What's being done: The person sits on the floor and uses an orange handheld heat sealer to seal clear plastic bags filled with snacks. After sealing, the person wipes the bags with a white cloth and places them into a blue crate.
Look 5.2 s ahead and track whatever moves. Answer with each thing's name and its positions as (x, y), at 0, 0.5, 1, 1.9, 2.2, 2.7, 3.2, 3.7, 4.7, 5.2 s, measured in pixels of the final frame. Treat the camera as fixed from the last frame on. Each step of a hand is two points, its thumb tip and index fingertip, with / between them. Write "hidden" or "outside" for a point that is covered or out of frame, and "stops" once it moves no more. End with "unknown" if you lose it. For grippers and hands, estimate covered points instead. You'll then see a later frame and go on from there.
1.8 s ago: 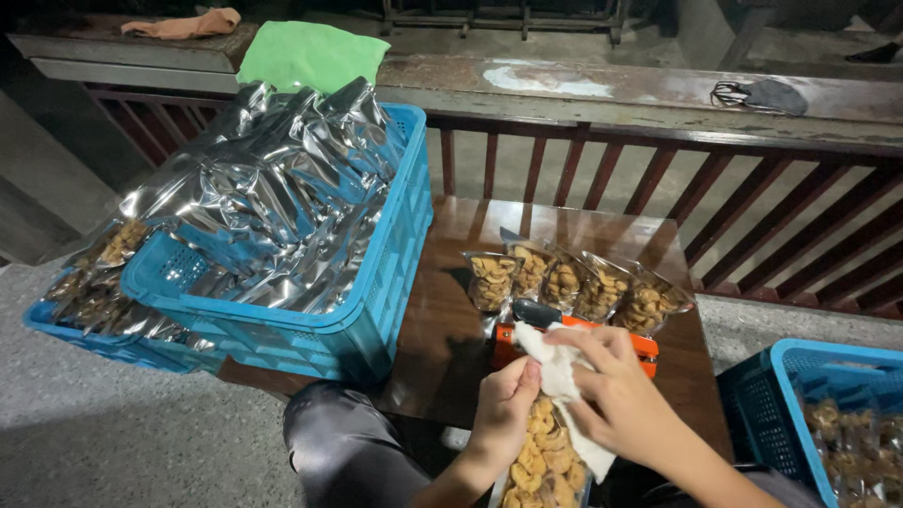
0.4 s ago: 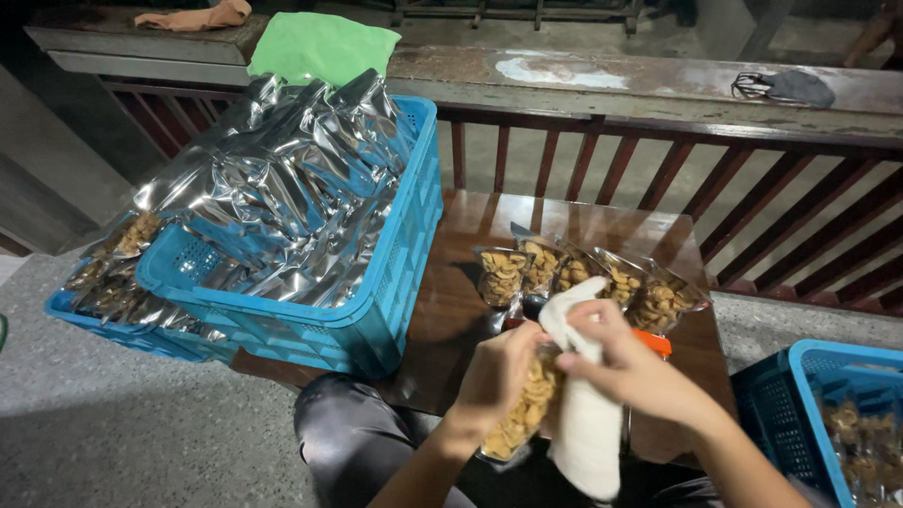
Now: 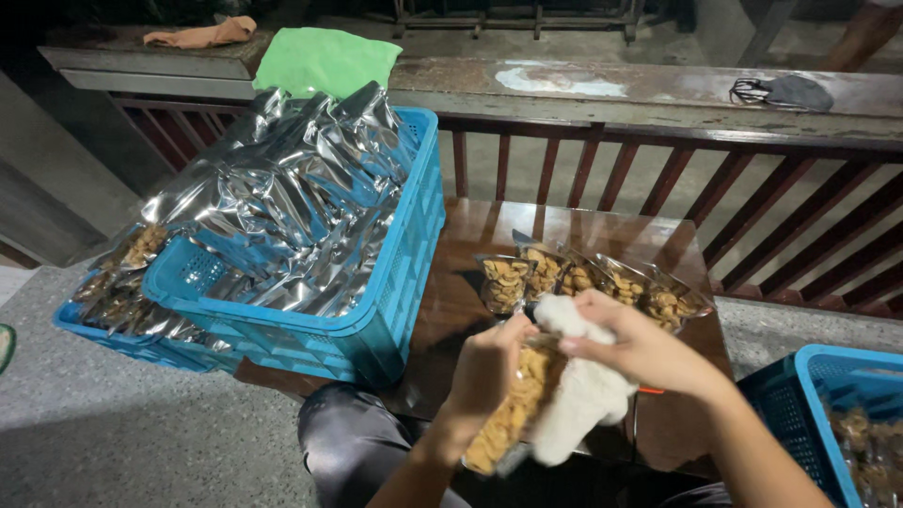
white cloth: (578, 388) (528, 411) (542, 411) (590, 373) (593, 347) (537, 336) (542, 319) (573, 333) (554, 357) (551, 368)
clear and silver snack bag: (511, 409) (476, 450) (500, 420) (532, 379) (545, 369) (528, 376) (526, 339) (534, 339) (507, 290) (519, 297)
left hand: (519, 334)/(529, 333) (538, 344)/(538, 336) (540, 341)/(540, 336) (497, 276)/(517, 283) (514, 277)/(508, 268) (524, 333)/(536, 313) (510, 330)/(549, 309) (533, 350)/(539, 338) (470, 282)/(498, 272) (488, 283)/(521, 277)
right hand: (563, 356)/(559, 340) (550, 355)/(543, 334) (566, 372)/(556, 347) (597, 382)/(581, 342) (566, 344)/(561, 326) (551, 344)/(556, 301) (543, 341)/(556, 305) (558, 336)/(584, 302) (560, 360)/(563, 326) (548, 391)/(546, 350)

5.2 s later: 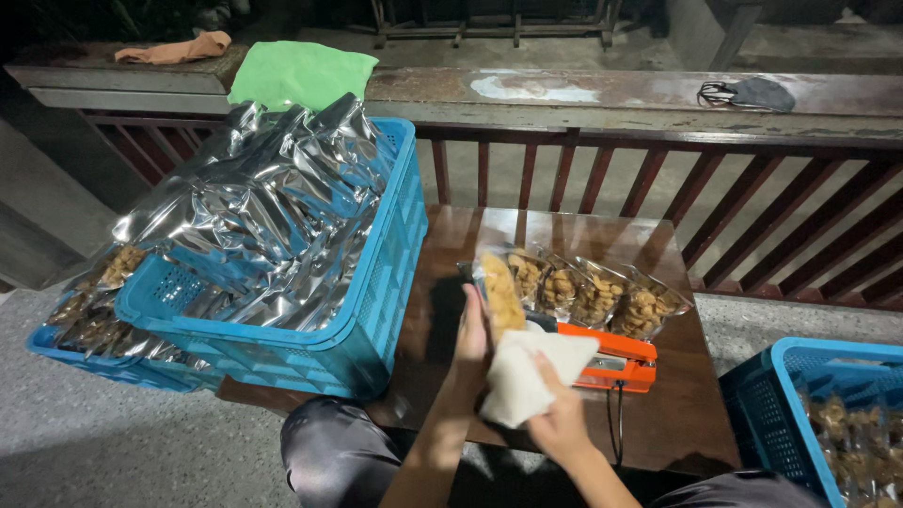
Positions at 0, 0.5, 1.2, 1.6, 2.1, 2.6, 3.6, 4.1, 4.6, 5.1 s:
white cloth: (533, 373) (530, 363) (549, 359) (512, 330) (498, 337) (500, 335) (462, 337) (425, 278) (435, 278) (540, 340)
clear and silver snack bag: (499, 303) (501, 314) (482, 316) (451, 299) (448, 295) (448, 283) stops
clear and silver snack bag: hidden hidden hidden hidden hidden hidden hidden (276, 187) (277, 160) (505, 268)
left hand: (467, 291)/(501, 283) (499, 333)/(514, 310) (447, 289)/(479, 278) (457, 298)/(434, 278) (458, 288)/(440, 269) (457, 285)/(431, 276) (393, 199)/(392, 200) (294, 190)/(290, 197) (302, 163)/(300, 169) (509, 308)/(507, 288)
right hand: (531, 396)/(528, 355) (513, 314)/(510, 288) (537, 341)/(538, 306) (505, 297)/(486, 284) (479, 301)/(478, 278) (503, 304)/(492, 289) (466, 304)/(445, 290) (424, 263)/(413, 249) (448, 289)/(440, 273) (542, 311)/(532, 296)

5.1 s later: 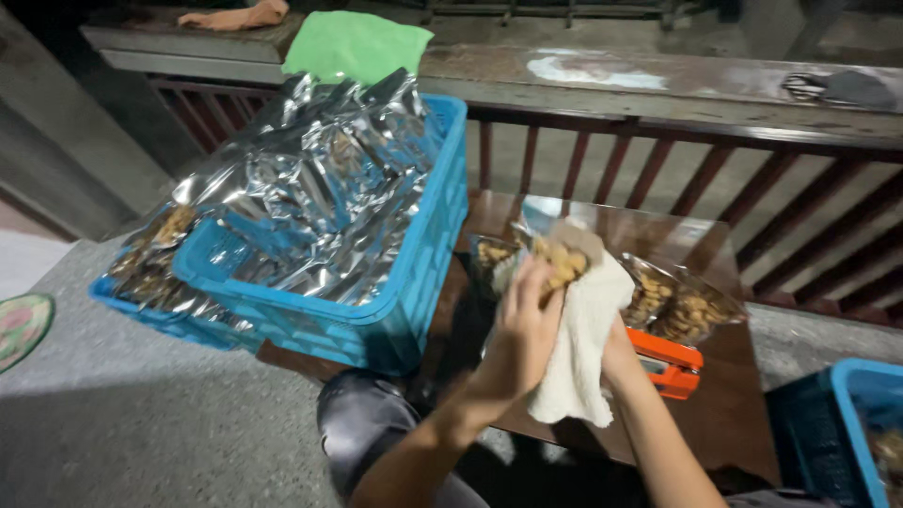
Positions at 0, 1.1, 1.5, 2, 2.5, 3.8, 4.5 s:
white cloth: (581, 339) (613, 355) (605, 327) (616, 328) (609, 339) (605, 335) (601, 341)
clear and silver snack bag: (556, 262) (548, 391) (540, 409) (555, 410) (541, 410) (551, 408) (544, 407)
left hand: (563, 305)/(563, 284) (552, 321)/(548, 309) (571, 334)/(567, 322) (575, 341)/(583, 324) (571, 338)/(585, 318) (573, 314)/(584, 306) (555, 313)/(572, 314)
right hand: (587, 309)/(577, 292) (605, 361)/(602, 340) (584, 361)/(594, 332) (610, 352)/(603, 336) (593, 365)/(610, 321) (585, 352)/(607, 308) (579, 354)/(600, 317)

